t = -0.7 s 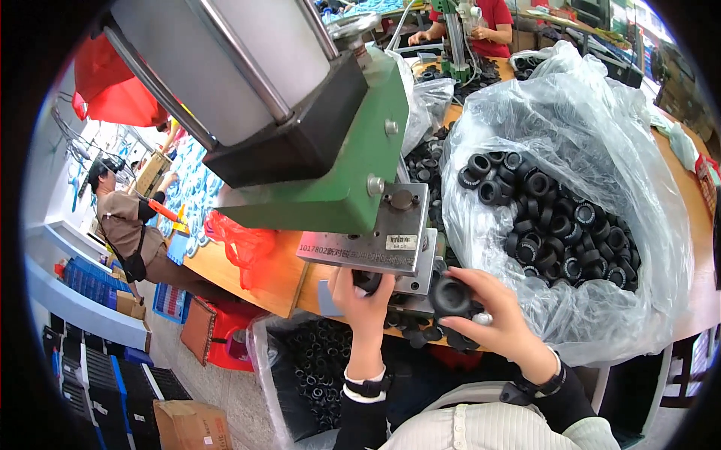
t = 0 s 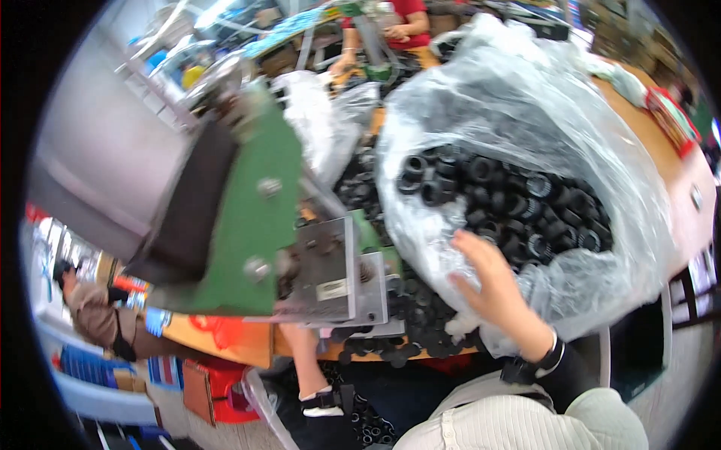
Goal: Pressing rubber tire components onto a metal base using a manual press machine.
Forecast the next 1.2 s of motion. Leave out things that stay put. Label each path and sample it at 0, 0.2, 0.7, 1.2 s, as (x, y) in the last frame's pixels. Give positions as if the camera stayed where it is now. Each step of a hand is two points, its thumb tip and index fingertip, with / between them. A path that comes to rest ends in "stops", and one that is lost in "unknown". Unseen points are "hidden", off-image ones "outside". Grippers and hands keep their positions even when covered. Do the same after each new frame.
black rubber toy tire with white lettering: (487, 234) (487, 239) (531, 254) (402, 312)
left hand: (311, 307)/(298, 294) (303, 298)/(296, 289) (314, 322)/(286, 303) (342, 300)/(321, 291)
right hand: (457, 280)/(459, 241) (494, 257)/(492, 229) (520, 271)/(543, 239) (411, 334)/(409, 284)

